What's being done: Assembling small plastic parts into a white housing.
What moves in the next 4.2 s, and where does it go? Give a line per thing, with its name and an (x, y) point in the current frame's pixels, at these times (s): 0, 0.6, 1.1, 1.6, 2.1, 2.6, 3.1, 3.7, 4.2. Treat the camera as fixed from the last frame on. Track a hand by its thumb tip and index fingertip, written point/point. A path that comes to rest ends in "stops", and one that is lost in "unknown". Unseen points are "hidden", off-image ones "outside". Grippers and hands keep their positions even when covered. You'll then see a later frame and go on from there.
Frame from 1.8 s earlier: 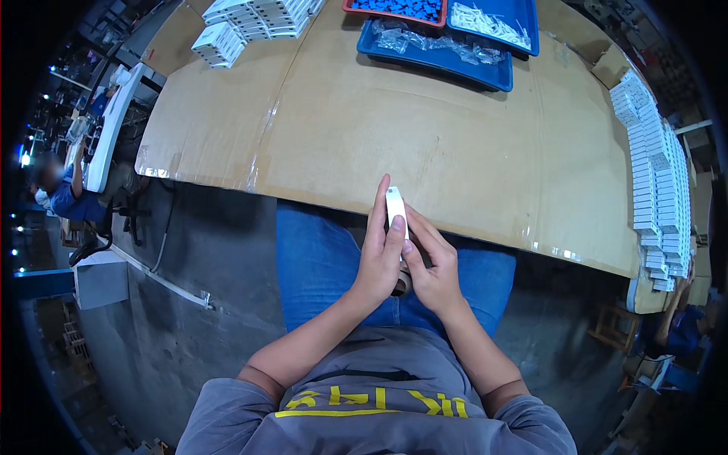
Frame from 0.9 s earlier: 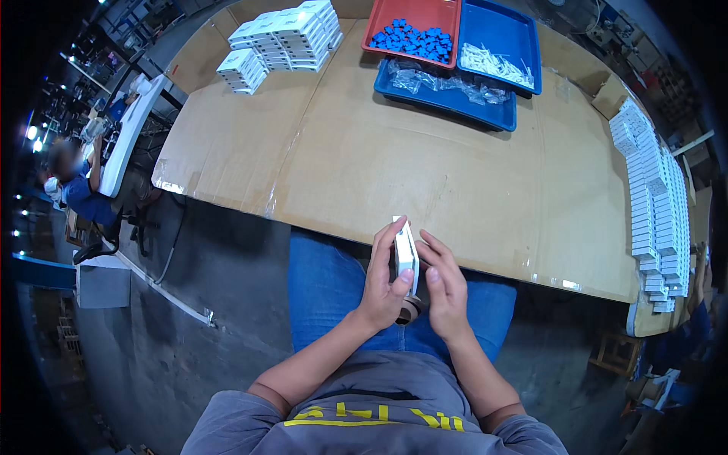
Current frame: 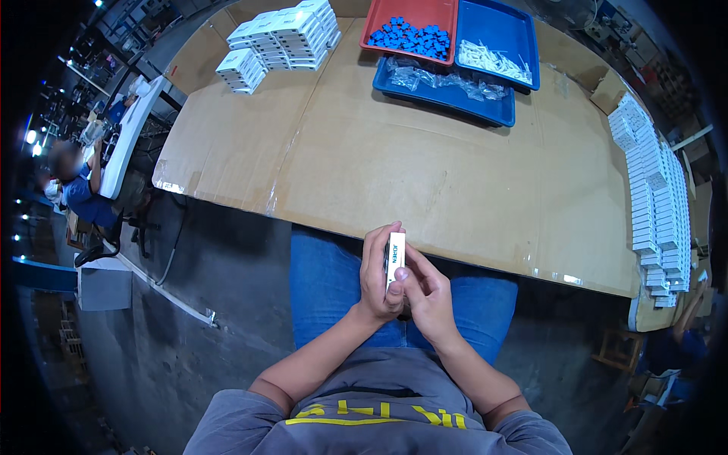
white plastic housing base: (395, 256) (395, 265) (394, 267) (394, 243) (415, 271) (413, 272) (421, 251) (400, 239) (397, 242)
white square housing cover: (403, 256) (405, 265) (405, 267) (406, 248) (424, 274) (423, 278) (433, 254) (411, 244) (408, 247)
left hand: (396, 285)/(392, 225) (390, 283)/(394, 233) (387, 285)/(394, 236) (385, 242)/(395, 216) (406, 250)/(432, 249) (402, 255)/(431, 256) (432, 271)/(400, 220) (405, 243)/(406, 227) (403, 247)/(399, 229)
right hand: (396, 272)/(401, 242) (401, 276)/(400, 248) (403, 279)/(400, 252) (409, 280)/(425, 235) (405, 302)/(424, 249) (406, 306)/(419, 257) (459, 258)/(433, 228) (417, 272)/(420, 241) (416, 273)/(416, 246)

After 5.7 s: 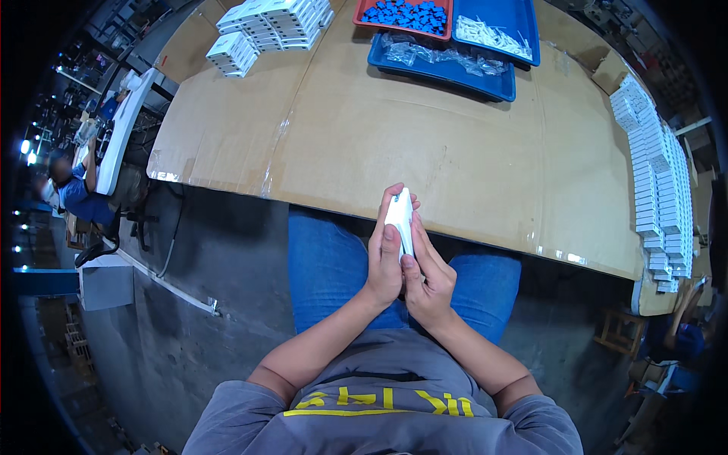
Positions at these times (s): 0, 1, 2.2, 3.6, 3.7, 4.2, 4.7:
white plastic housing base: (397, 216) (397, 221) (402, 236) (429, 229) (424, 230) (389, 221) (392, 219)
white square housing cover: (406, 221) (406, 227) (413, 237) (441, 232) (436, 234) (406, 227) (405, 227)
left hand: (386, 226)/(401, 188) (392, 240)/(389, 185) (405, 262)/(396, 199) (424, 239)/(433, 219) (433, 244)/(424, 209) (390, 216)/(409, 214) (388, 217)/(413, 230)
right hand: (404, 255)/(413, 222) (421, 244)/(417, 219) (415, 246)/(405, 223) (447, 263)/(440, 206) (467, 242)/(442, 202) (412, 257)/(415, 222) (414, 253)/(415, 225)

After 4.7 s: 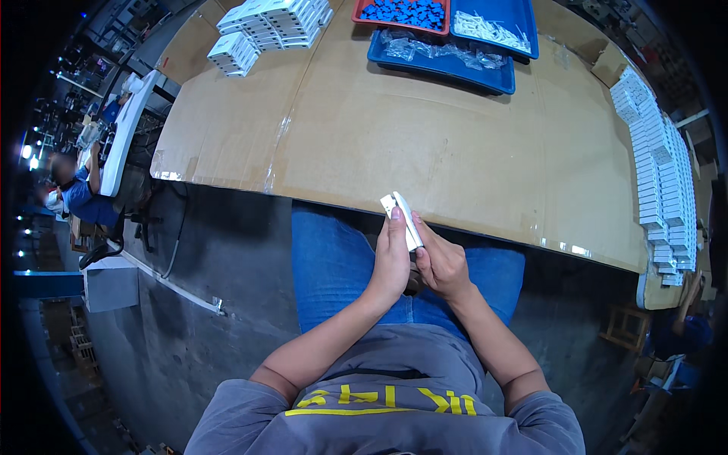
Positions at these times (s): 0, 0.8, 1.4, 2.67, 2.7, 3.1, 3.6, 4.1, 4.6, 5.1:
white plastic housing base: (394, 212) (417, 216) (402, 203) (407, 214) (411, 218) (404, 225) (397, 238) (403, 233) (418, 244) (429, 219)
white square housing cover: (407, 220) (409, 219) (413, 209) (416, 214) (420, 218) (412, 225) (409, 237) (417, 231) (428, 249) (440, 226)
left hand: (390, 209)/(416, 223) (426, 251)/(395, 177) (398, 207)/(401, 172) (411, 245)/(387, 177) (419, 252)/(388, 179) (415, 242)/(396, 188) (387, 257)/(394, 203) (381, 204)/(420, 199) (407, 212)/(439, 225) (432, 231)/(425, 199)
right hand: (416, 245)/(417, 217) (434, 220)/(419, 208) (403, 245)/(414, 210) (424, 227)/(417, 206) (425, 223)/(415, 206) (406, 236)/(408, 208) (405, 248)/(405, 216) (405, 266)/(423, 205) (411, 275)/(430, 224) (463, 224)/(441, 194)

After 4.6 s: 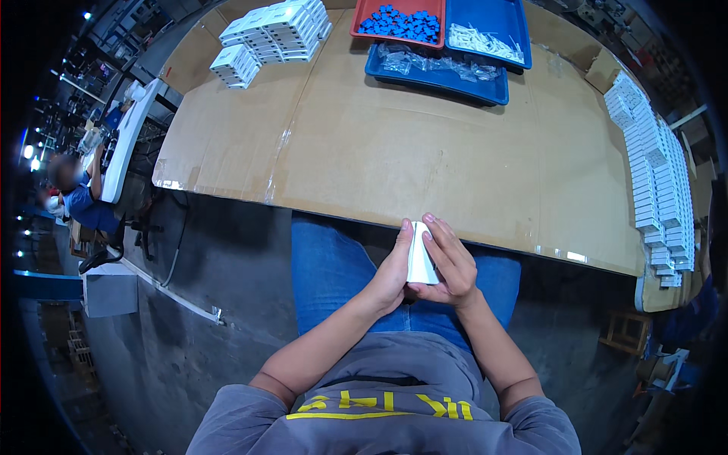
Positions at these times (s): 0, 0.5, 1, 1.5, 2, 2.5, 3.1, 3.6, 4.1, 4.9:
white plastic housing base: (414, 253) (424, 228) (393, 219) (391, 223) (400, 223) (398, 224) (392, 221) (388, 223) (400, 233) (396, 243)
white square housing cover: (423, 257) (435, 235) (408, 226) (404, 230) (410, 223) (408, 229) (401, 225) (397, 229) (409, 233) (406, 246)
left hand: (402, 221)/(435, 235) (427, 240)/(420, 209) (393, 217)/(414, 214) (391, 220)/(413, 228) (409, 233)/(388, 187) (390, 216)/(398, 192) (378, 236)/(389, 193) (379, 238)/(383, 188) (422, 250)/(392, 191) (390, 261)/(395, 213)
right hand: (407, 283)/(425, 232) (457, 232)/(436, 204) (411, 256)/(415, 221) (413, 252)/(414, 225) (428, 237)/(424, 213) (405, 250)/(415, 214) (399, 257)/(409, 224) (403, 255)/(406, 223) (406, 243)/(404, 222) (402, 253)/(400, 228)

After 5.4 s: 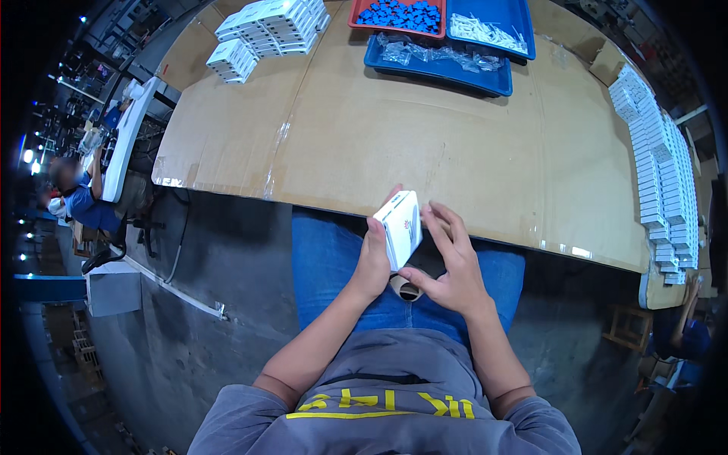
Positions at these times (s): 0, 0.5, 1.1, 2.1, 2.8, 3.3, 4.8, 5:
white plastic housing base: (394, 226) (415, 258) (418, 227) (399, 223) (423, 223) (412, 215) (404, 251) (401, 235)
white square housing cover: (404, 231) (425, 262) (432, 227) (413, 227) (414, 226) (421, 223) (418, 260) (415, 239)
left hand: (370, 224)/(395, 188) (405, 219)/(442, 232) (434, 236)/(425, 205) (392, 210)/(420, 228) (442, 266)/(414, 186) (401, 231)/(412, 182) (394, 277)/(405, 213) (405, 272)/(395, 193)
right hand: (404, 267)/(427, 207) (405, 293)/(423, 230) (459, 239)/(443, 197) (419, 252)/(422, 222) (427, 237)/(428, 209) (412, 254)/(423, 216) (414, 259)/(414, 222) (420, 246)/(412, 216)

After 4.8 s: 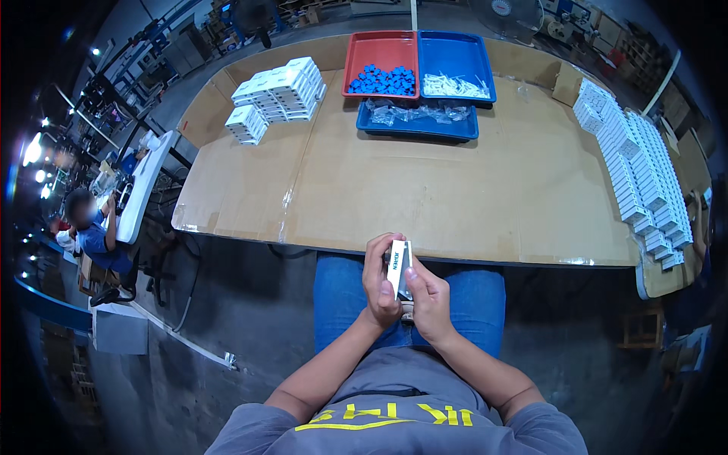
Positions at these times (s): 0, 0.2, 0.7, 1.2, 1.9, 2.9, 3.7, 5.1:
white plastic housing base: (396, 266) (392, 254) (401, 298) (394, 301) (369, 223) (383, 187) stops
white square housing cover: (406, 270) (402, 254) (407, 298) (403, 302) (435, 224) (432, 188) stops
small clear bag of parts: hidden hidden hidden hidden hidden hidden (423, 109) (396, 225)
left hand: (387, 281)/(394, 238) (396, 278)/(385, 224) (382, 268)/(415, 276) (377, 278)/(408, 284) (361, 225)/(362, 206) (395, 208)/(390, 196) (399, 211)/(391, 195) (374, 211)/(400, 209)
right hand: (405, 272)/(403, 246) (409, 262)/(401, 243) (396, 325)/(397, 273) (392, 327)/(392, 279) (447, 237)/(450, 231) (438, 186)/(437, 179) (429, 113)/(428, 117) (405, 239)/(400, 244)

